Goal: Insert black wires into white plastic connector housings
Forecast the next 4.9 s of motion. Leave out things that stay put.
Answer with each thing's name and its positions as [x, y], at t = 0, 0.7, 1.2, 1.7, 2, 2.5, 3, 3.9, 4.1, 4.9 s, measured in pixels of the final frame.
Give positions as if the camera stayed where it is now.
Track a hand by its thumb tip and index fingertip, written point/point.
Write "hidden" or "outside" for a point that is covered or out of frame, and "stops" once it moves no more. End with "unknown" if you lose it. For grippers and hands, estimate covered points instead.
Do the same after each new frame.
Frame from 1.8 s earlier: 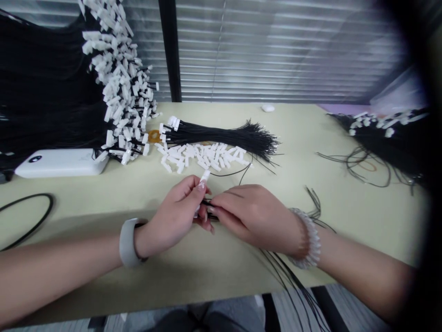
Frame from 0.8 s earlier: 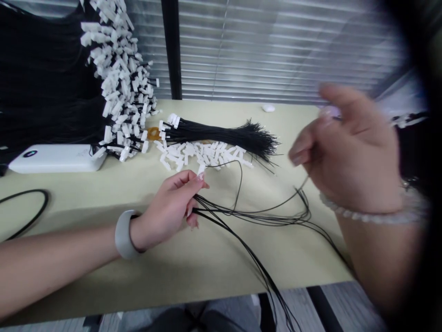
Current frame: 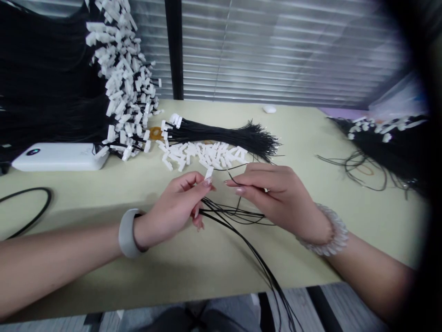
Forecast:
white plastic connector housing: [209, 173] [210, 175] [216, 187] [216, 189] [216, 188] [216, 189] [217, 191] [217, 198] [218, 199] [187, 163]
bundle of black wires: [231, 213] [232, 214] [236, 221] [237, 222] [236, 221] [234, 221] [234, 221] [235, 226] [236, 226] [224, 193]
left hand: [213, 181]/[210, 192] [215, 184]/[212, 195] [222, 196]/[216, 208] [223, 198]/[215, 211] [222, 198]/[215, 211] [219, 195]/[210, 212] [221, 196]/[208, 214] [221, 207]/[212, 223] [224, 209]/[213, 226] [196, 169]/[196, 179]
right hand: [236, 189]/[226, 188] [235, 185]/[230, 182] [233, 186]/[231, 195] [232, 184]/[230, 195] [233, 183]/[232, 193] [234, 191]/[231, 197] [241, 193]/[245, 203] [236, 195]/[237, 201] [235, 197]/[239, 203] [260, 188]/[272, 198]

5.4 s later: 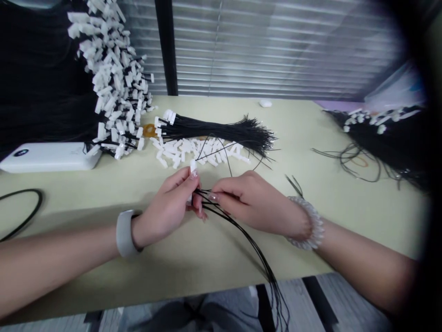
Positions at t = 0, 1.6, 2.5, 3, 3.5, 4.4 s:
white plastic connector housing: [193, 166] [198, 168] [201, 170] [200, 169] [201, 171] [206, 177]
bundle of black wires: [221, 205] [225, 207] [225, 210] [225, 208] [225, 207] [229, 210]
left hand: [201, 175]/[199, 186] [202, 175]/[199, 191] [206, 176]/[208, 190] [204, 177]/[207, 187] [205, 177]/[202, 194] [210, 184]/[210, 202]
right hand: [216, 194]/[220, 207] [313, 112]/[305, 96] [235, 181]/[229, 132] [240, 184]/[217, 159] [233, 185]/[211, 173] [230, 181]/[222, 181]

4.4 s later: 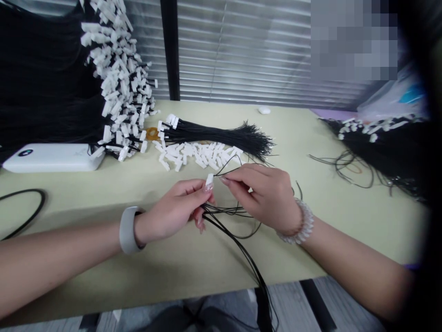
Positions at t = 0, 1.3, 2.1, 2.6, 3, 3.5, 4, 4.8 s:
white plastic connector housing: [209, 180] [200, 168] [200, 168] [200, 168] [199, 167] [203, 171] [208, 176] [210, 186]
bundle of black wires: [231, 212] [219, 201] [213, 201] [215, 202] [226, 203] [228, 204] [230, 209] [231, 211]
left hand: [213, 187]/[212, 204] [205, 176]/[207, 191] [205, 174]/[207, 189] [205, 174]/[207, 189] [203, 172]/[204, 188] [207, 177]/[209, 191] [213, 185]/[212, 199] [215, 194]/[210, 208]
right hand: [232, 184]/[225, 184] [228, 200]/[227, 201] [217, 203]/[217, 208] [226, 199]/[228, 204] [308, 121]/[310, 99] [237, 175]/[233, 162] [232, 177]/[233, 186] [225, 178]/[224, 185]

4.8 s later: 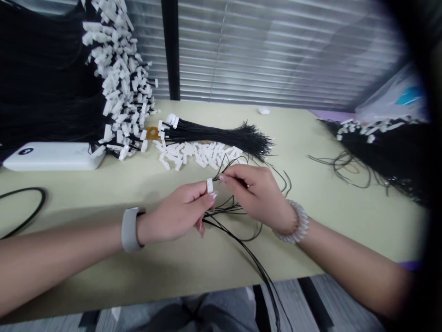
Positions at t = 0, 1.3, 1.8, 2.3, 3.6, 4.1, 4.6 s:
white plastic connector housing: [210, 185] [189, 163] [193, 164] [191, 163] [195, 165] [205, 173] [206, 176]
bundle of black wires: [231, 210] [215, 191] [215, 192] [214, 193] [225, 197] [228, 208] [228, 210]
left hand: [215, 193]/[210, 207] [198, 168]/[199, 176] [200, 170]/[203, 179] [199, 170]/[202, 180] [200, 172]/[203, 185] [207, 180]/[207, 198] [208, 181]/[206, 201]
right hand: [225, 178]/[224, 185] [226, 189]/[225, 192] stops

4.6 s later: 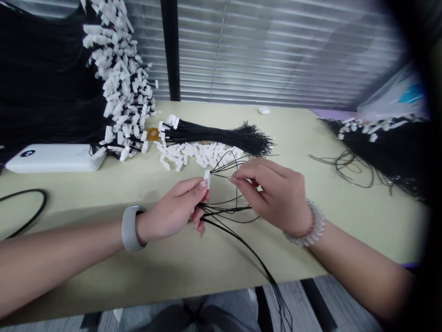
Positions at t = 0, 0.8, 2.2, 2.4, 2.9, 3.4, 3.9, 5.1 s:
left hand: [209, 181]/[207, 201] [214, 190]/[207, 210] [208, 180]/[208, 196] stops
right hand: [239, 182]/[236, 183] [228, 187]/[223, 187] [241, 173]/[229, 161] [242, 174]/[232, 156] [242, 186]/[236, 149] [241, 188]/[234, 149] [243, 193]/[235, 149] [230, 182]/[228, 191]

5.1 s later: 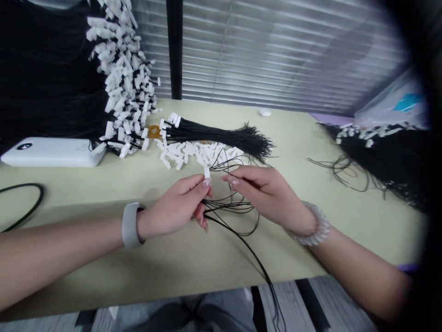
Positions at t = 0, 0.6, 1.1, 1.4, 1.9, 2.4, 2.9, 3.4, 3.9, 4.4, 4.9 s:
white plastic connector housing: [207, 172] [211, 178] [212, 180] [213, 181] [214, 183] [216, 187] [207, 173] [198, 165] [191, 163] stops
bundle of black wires: [231, 207] [233, 211] [233, 210] [233, 211] [233, 212] [234, 214] [232, 205] [224, 195] [216, 188] stops
left hand: [212, 181]/[210, 198] [214, 186]/[210, 204] [215, 190]/[211, 207] [216, 190]/[212, 207] [218, 192]/[214, 208] [218, 195]/[214, 212] [212, 182]/[211, 198] [203, 172]/[207, 183] [198, 170]/[202, 178] stops
right hand: [231, 182]/[229, 191] [229, 186]/[223, 192] [231, 187]/[223, 189] [233, 185]/[233, 187] [236, 184]/[235, 190] [232, 187]/[231, 192] [245, 174]/[245, 168] [245, 185]/[243, 171] [229, 207]/[216, 204] [224, 208]/[224, 214] [225, 210]/[227, 217]

